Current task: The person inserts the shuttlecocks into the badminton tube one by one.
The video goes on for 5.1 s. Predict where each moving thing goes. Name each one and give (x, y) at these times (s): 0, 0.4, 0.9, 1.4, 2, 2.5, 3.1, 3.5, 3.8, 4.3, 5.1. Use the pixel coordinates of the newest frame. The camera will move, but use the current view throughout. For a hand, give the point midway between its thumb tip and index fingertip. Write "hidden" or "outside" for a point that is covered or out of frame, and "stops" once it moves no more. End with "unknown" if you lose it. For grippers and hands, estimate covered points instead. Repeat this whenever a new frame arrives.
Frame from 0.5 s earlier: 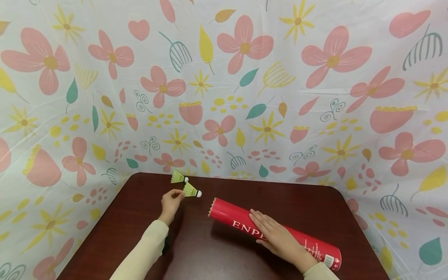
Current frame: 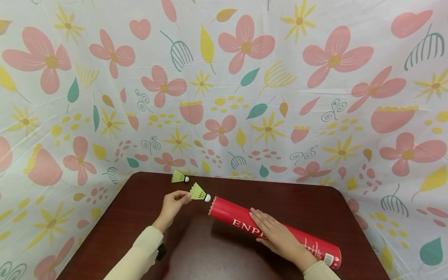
yellow shuttlecock: (199, 194) (204, 197) (209, 200) (209, 202) (211, 204) hidden hidden hidden hidden hidden hidden
left hand: (198, 194) (204, 199) (211, 204) (213, 205) (217, 209) (217, 209) (198, 197) (183, 187) (178, 181) (181, 178) (187, 186)

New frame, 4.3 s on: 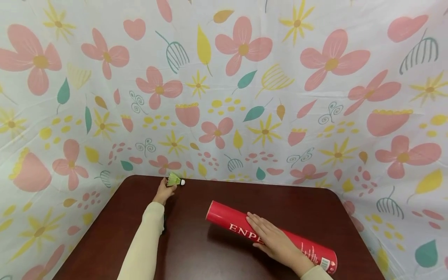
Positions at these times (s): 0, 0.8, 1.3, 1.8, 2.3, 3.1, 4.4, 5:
yellow shuttlecock: (175, 180) (178, 186) (183, 186) (189, 188) (200, 197) (206, 201) hidden hidden
left hand: (177, 181) (182, 189) (184, 188) (187, 190) (199, 200) (209, 204) (213, 209) (203, 203)

